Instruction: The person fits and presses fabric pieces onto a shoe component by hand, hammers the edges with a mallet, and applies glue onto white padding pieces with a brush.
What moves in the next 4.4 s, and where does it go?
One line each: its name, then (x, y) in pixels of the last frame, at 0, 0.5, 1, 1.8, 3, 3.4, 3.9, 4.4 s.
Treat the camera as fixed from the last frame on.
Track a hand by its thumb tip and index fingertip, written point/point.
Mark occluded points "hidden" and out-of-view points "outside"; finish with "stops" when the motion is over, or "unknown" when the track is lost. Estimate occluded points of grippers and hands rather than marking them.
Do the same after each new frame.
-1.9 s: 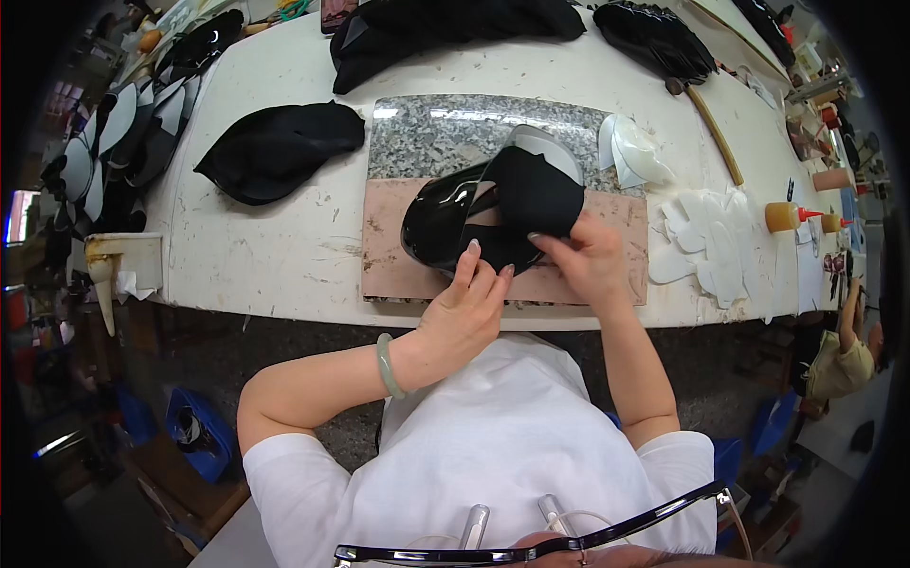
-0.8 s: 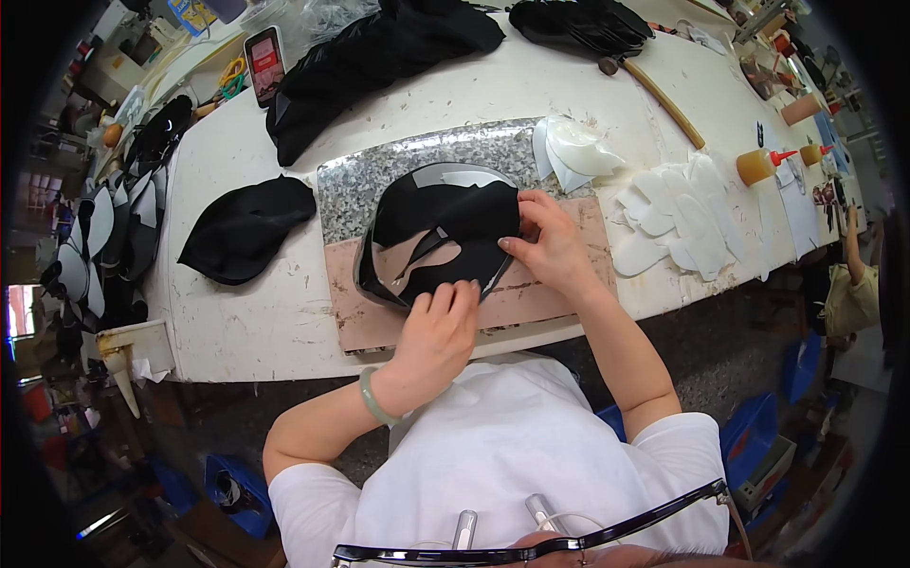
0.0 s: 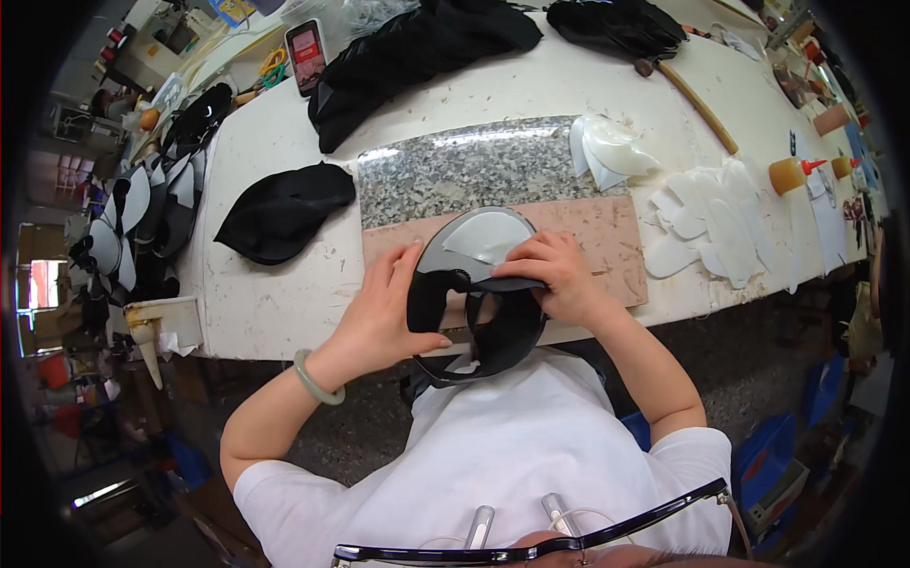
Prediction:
black patent shoe upper with fabric lining: (476, 291) (464, 301) (459, 306) (465, 318) (472, 313) stops
left hand: (435, 340)/(426, 246) (396, 341)/(405, 304) (408, 330)/(414, 322) (436, 341)/(435, 331) (440, 316)/(432, 282) (431, 318)/(442, 302) (424, 323)/(425, 318) (440, 319)/(459, 299)
right hand: (531, 291)/(504, 275) (451, 299)/(455, 260) (460, 310)/(474, 289) (459, 325)/(460, 306) (488, 307)/(464, 292) (539, 300)/(519, 295) (540, 318)/(528, 317) (545, 321)/(529, 319)

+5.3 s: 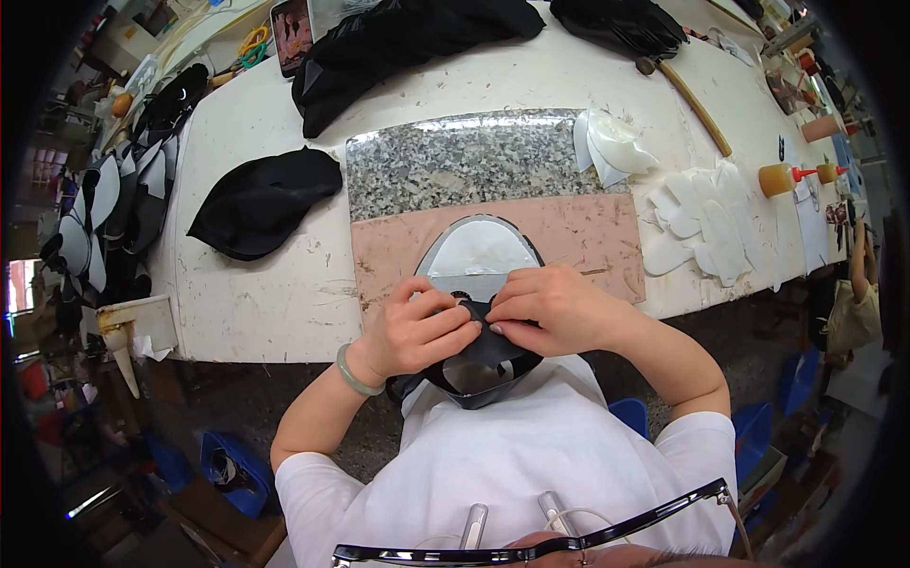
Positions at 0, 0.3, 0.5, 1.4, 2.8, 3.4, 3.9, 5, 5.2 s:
left hand: (460, 333)/(470, 325) (462, 338)/(474, 335) (460, 341)/(471, 341) (448, 303)/(443, 278) (448, 297)/(436, 273) (448, 265)/(444, 248) (473, 287)/(493, 272) (518, 282)/(535, 232) (497, 290)/(524, 252)
right hand: (504, 328)/(502, 324) (502, 330)/(498, 326) (496, 322)/(495, 314) (491, 344)/(476, 289) (517, 276)/(530, 267) (520, 268)/(533, 265) (511, 334)/(507, 318) (523, 349)/(523, 327) (550, 352)/(546, 334)

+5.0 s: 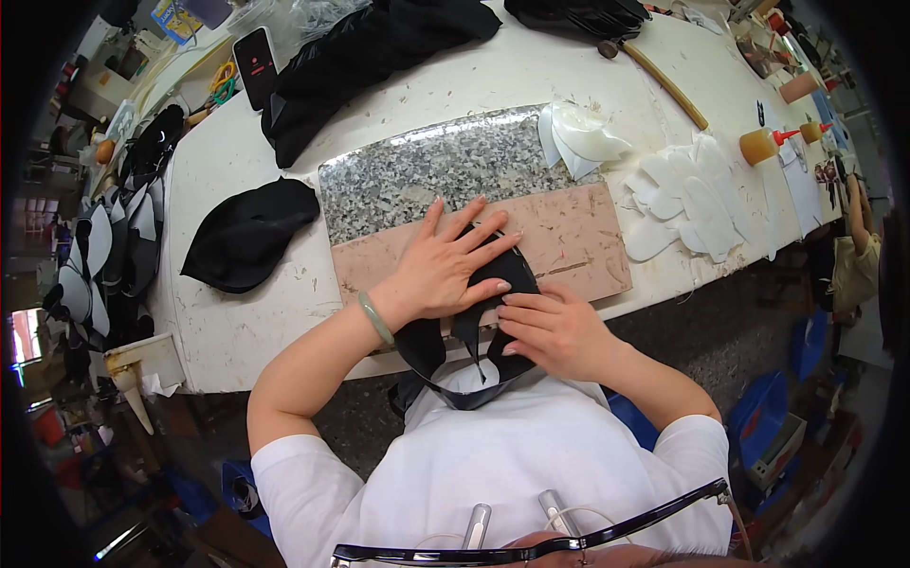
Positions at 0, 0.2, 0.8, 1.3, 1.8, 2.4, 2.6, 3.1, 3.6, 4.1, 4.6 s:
black patent shoe upper with fabric lining: (466, 312) (468, 312) (469, 306) (453, 298) (455, 279) (453, 295) (456, 295) (463, 308) (466, 312) (466, 285) (411, 259)
left hand: (500, 285)/(511, 234) (480, 295)/(501, 255) (432, 272)/(442, 229) (248, 114)/(232, 111) (274, 93)/(258, 82) (217, 64)/(221, 70) (321, 154)/(325, 136) (406, 322)/(391, 282) (397, 353)/(404, 335) (361, 273)/(392, 251) (371, 266)/(376, 236)
right hand: (512, 350)/(509, 329) (541, 350)/(535, 333) (500, 319)/(480, 296) (505, 344)/(479, 337) (514, 320)/(485, 319) (498, 331)/(473, 321) (499, 322)/(468, 311) (474, 310)/(447, 259) (431, 316)/(396, 260) (535, 245)/(491, 214) (431, 293)/(443, 275)

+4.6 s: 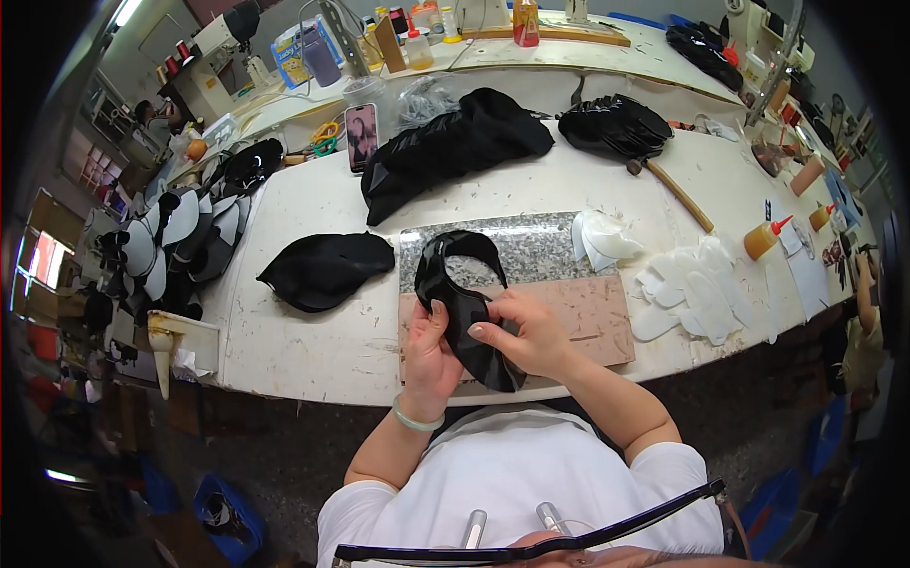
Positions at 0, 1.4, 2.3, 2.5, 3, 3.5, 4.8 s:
black patent shoe upper with fabric lining: (466, 305) (455, 319) (486, 333) (493, 337) (493, 337) (500, 347) (518, 326)
left hand: (438, 303)/(445, 284) (479, 370)/(477, 345) (506, 388)/(504, 371) (504, 387)/(507, 373) (498, 385)/(503, 373) (486, 384)/(491, 374) (484, 323)/(500, 317)
right hand: (477, 332)/(487, 323) (508, 369)/(513, 360) (520, 391)/(528, 383) (521, 391)/(528, 382) (512, 386)/(519, 380) (506, 393)/(512, 388) (544, 334)/(542, 324)

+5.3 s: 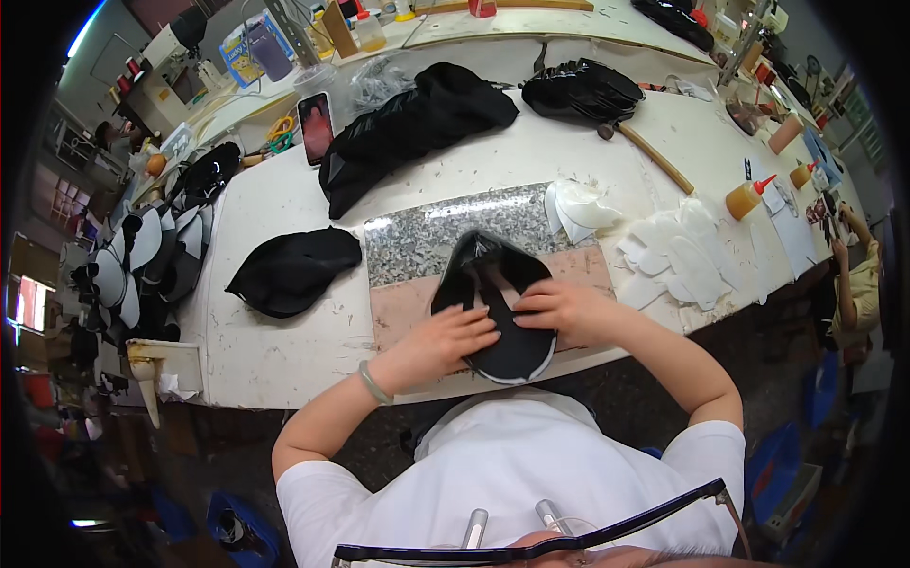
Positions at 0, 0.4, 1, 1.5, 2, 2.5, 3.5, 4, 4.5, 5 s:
black patent shoe upper with fabric lining: (495, 305) (491, 304) (484, 297) (486, 297) (490, 295) (501, 304) (483, 288) (482, 273) (485, 223) (452, 211)
left hand: (469, 354)/(494, 329) (491, 347)/(491, 302) (498, 344)/(484, 260) (502, 347)/(485, 263) (497, 357)/(488, 299) (494, 356)/(501, 303) (440, 258)/(446, 249) (424, 224)/(432, 207) (471, 278)/(465, 251) (443, 235)/(439, 231)
right hand: (552, 326)/(520, 315) (500, 312)/(490, 288) (517, 340)/(512, 329) (521, 319)/(509, 292) (508, 309)/(513, 277) (506, 294)/(515, 272) (505, 238)/(500, 238) (517, 216)/(500, 230) (506, 208)/(480, 201) (481, 187)/(462, 181)

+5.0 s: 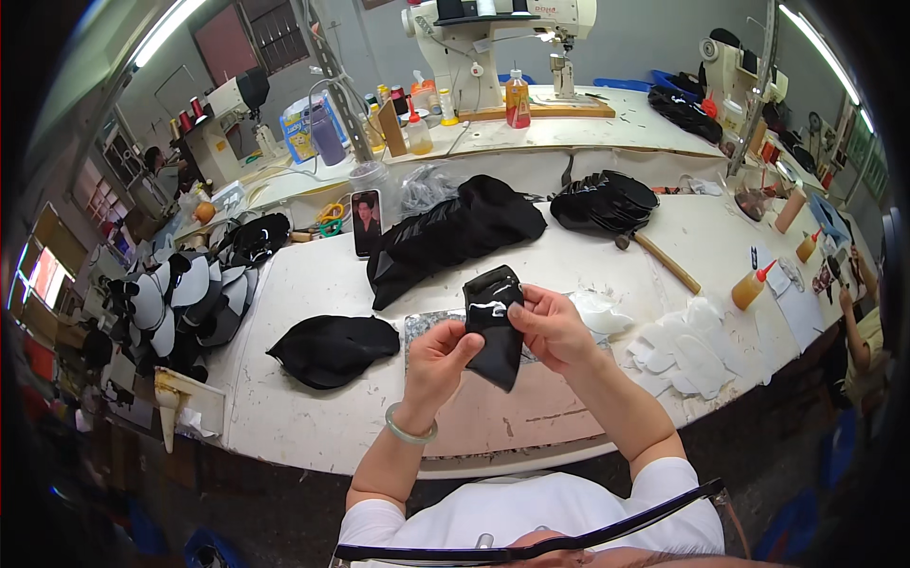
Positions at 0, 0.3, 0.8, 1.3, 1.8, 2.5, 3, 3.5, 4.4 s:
black patent shoe upper with fabric lining: (493, 327) (497, 313) (494, 270) (489, 304) (511, 299) (637, 172) (592, 195) (579, 199) (579, 199)
left hand: (479, 340)/(476, 336) (487, 336)/(480, 333) (485, 311)/(487, 312) (474, 319)/(481, 322) (479, 319)/(492, 315) (504, 315)/(492, 289) (329, 263)/(321, 248) outside/(239, 561) (192, 345)/(186, 339)
right hand: (514, 302)/(498, 295) (527, 271)/(508, 273) (500, 302)/(496, 276) (505, 321)/(491, 305) (524, 307)/(515, 287) (620, 174)/(624, 167) (607, 201)/(608, 187) (504, 401)/(497, 394) (578, 431)/(597, 423)

